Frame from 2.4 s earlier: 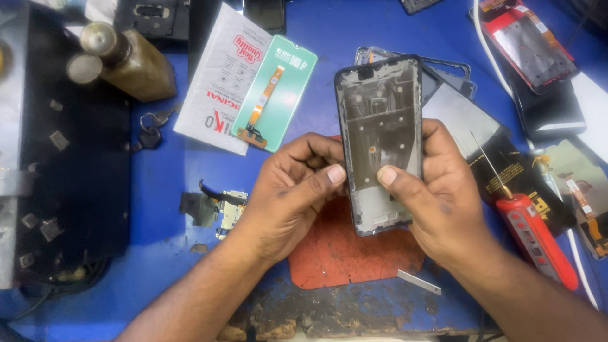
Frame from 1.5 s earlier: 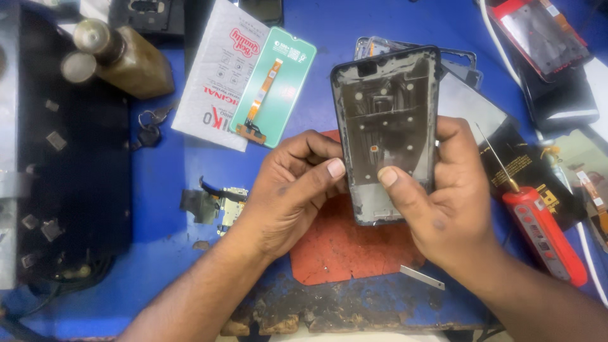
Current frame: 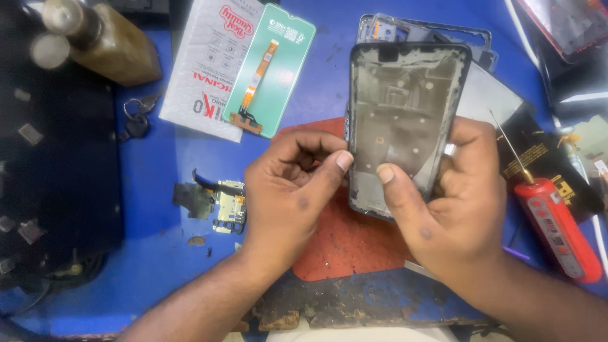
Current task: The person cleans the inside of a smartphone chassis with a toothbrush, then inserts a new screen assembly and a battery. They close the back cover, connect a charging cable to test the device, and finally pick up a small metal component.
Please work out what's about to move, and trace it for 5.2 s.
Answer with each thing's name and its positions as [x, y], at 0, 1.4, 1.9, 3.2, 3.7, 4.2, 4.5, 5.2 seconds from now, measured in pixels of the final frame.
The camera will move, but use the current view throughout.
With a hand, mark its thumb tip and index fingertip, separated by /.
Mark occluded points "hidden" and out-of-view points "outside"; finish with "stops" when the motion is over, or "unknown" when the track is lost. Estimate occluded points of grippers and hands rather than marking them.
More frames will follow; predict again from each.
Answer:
smartphone chassis frame: [403, 131] [390, 133] [389, 129] [384, 141] [386, 146] [380, 147] stops
left hand: [344, 158]/[341, 146] [334, 155]/[338, 147] [336, 154]/[339, 148] [348, 165]/[352, 158] [350, 161]/[358, 159] [352, 173]/[352, 175] [349, 169]/[351, 175] [337, 156]/[344, 175]
right hand: [390, 171]/[422, 128] [385, 175]/[414, 126] [389, 164]/[406, 116] [393, 163]/[391, 118] [394, 162]/[385, 117] stops

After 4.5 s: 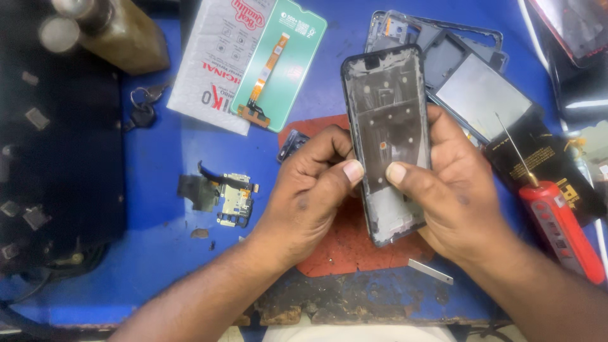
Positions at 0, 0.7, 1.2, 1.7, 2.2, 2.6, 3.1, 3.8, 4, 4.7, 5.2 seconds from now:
smartphone chassis frame: [388, 144] [386, 141] [330, 185] [300, 198] [362, 232] [404, 220] [419, 209] [374, 255] [366, 245] stops
thin metal blade: [431, 272] [431, 272] [431, 272] [418, 272] [412, 216] [406, 170] [389, 180] [375, 164] [371, 166] [368, 174] [370, 167]
left hand: [355, 165]/[357, 171] [344, 152]/[350, 171] [230, 96]/[326, 69] [217, 105]/[323, 111] [308, 150]/[393, 145] [348, 240]/[406, 133] [369, 245]/[418, 135] [347, 164]/[427, 155] [357, 148]/[406, 177] [352, 156]/[402, 178] [355, 148]/[403, 184]
right hand: [393, 169]/[393, 118] [388, 166]/[393, 118] [362, 206]/[341, 166] [430, 316]/[432, 295] [460, 287]/[461, 273] [417, 216]/[425, 210] [406, 214]/[413, 205] [396, 195]/[401, 185] [394, 194]/[387, 183] stops

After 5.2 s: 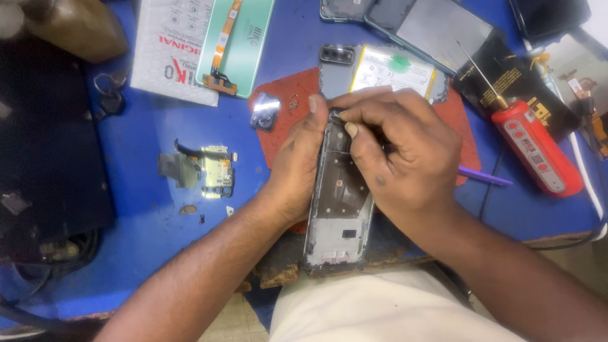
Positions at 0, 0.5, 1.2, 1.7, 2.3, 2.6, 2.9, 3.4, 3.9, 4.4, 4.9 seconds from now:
thin metal blade: [341, 120] [342, 123] [340, 122] [341, 129] [342, 133] [342, 127] [342, 131] [337, 142] [337, 142] [340, 135] [337, 144]
left hand: [315, 90]/[371, 125] [312, 94]/[371, 125] [315, 91]/[371, 117] [313, 95]/[383, 96] [315, 98]/[379, 100] [316, 96]/[378, 102] [314, 99]/[372, 111] [315, 96]/[382, 105] [315, 103]/[369, 123] [318, 95]/[372, 126] [316, 95]/[380, 105]
right hand: [359, 129]/[351, 118] [361, 129]/[352, 119] [360, 133]/[353, 122] [360, 136]/[357, 121] [357, 138]/[354, 125] [358, 135]/[355, 122] [359, 137]/[354, 124] [352, 148]/[347, 133] [352, 144]/[347, 133] [357, 143]/[352, 132] [354, 150]/[346, 135]

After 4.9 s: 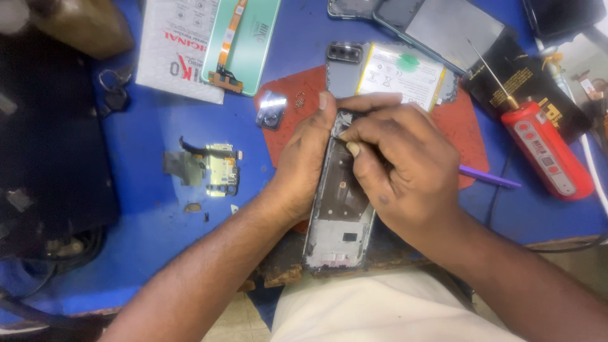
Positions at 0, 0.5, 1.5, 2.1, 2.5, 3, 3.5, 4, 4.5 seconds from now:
thin metal blade: [342, 142] [343, 147] [341, 151] [344, 146] [337, 159] [339, 157] [338, 158] [341, 154] [358, 143]
right hand: [359, 148]/[352, 133] [358, 148]/[351, 133] [357, 154]/[350, 140] [359, 154]/[354, 140] [356, 161]/[349, 148] [355, 161]/[350, 148] [355, 157]/[349, 143] [353, 156]/[351, 144] [366, 149]/[367, 137]

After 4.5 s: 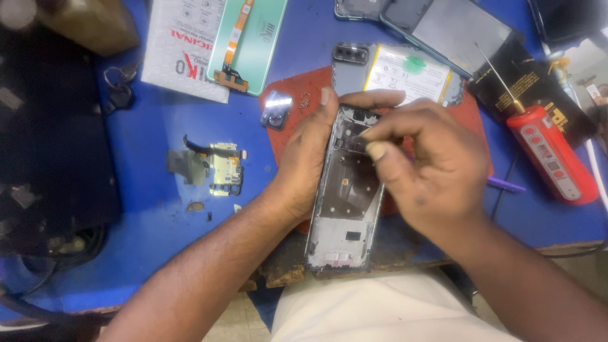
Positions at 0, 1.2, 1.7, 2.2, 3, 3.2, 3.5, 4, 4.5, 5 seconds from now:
smartphone chassis frame: [346, 189] [345, 179] [341, 176] [349, 181] [346, 170] [344, 165] [323, 148] [329, 175] [322, 171] [330, 174]
thin metal blade: [365, 142] hidden hidden hidden [406, 194] stops
purple toothbrush: [504, 184] [504, 184] [504, 184] [504, 184] [504, 184] [504, 184] [461, 169] [425, 166] [376, 219] [439, 73]
left hand: [322, 86]/[397, 98] [314, 69]/[386, 75] [307, 68]/[393, 73] [317, 69]/[398, 83] [304, 65]/[394, 66] [300, 54]/[386, 65] [265, 34]/[362, 40] [328, 62]/[378, 95] [328, 58]/[384, 102] [340, 75]/[403, 96]
right hand: [374, 148]/[375, 136] [333, 187]/[330, 101] [335, 220]/[326, 155] [376, 136]/[386, 102] [494, 132]/[514, 123] [519, 150]/[563, 109] [481, 176]/[500, 146] [458, 173]/[444, 146] [411, 193]/[414, 179] [467, 48]/[447, 57]

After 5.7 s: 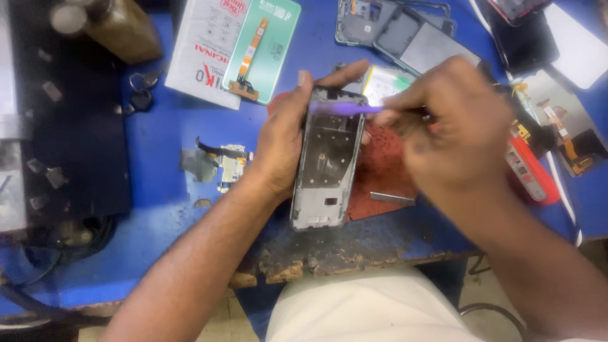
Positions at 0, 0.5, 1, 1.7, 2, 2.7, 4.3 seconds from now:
smartphone chassis frame: [329, 159] [332, 156] [331, 153] [294, 115] [274, 105] [165, 71] [182, 66]
purple toothbrush: [361, 110] [385, 105] [389, 98] [361, 149] [424, 148] [427, 176] [427, 176]
green-backed screen assembly with orange flex cable: [261, 51] [261, 51] [261, 51] [261, 51] [261, 51] [261, 51] outside
left hand: [303, 68]/[361, 67] [292, 69]/[354, 55] [283, 69]/[341, 55] [227, 58]/[296, 24] [176, 29]/[256, 7] [17, 37]/outside outside
right hand: [392, 106]/[407, 111] [413, 109]/[431, 112] [414, 97]/[430, 104] [395, 158]/[385, 156] [449, 158]/[457, 153] [501, 124]/[502, 121] outside

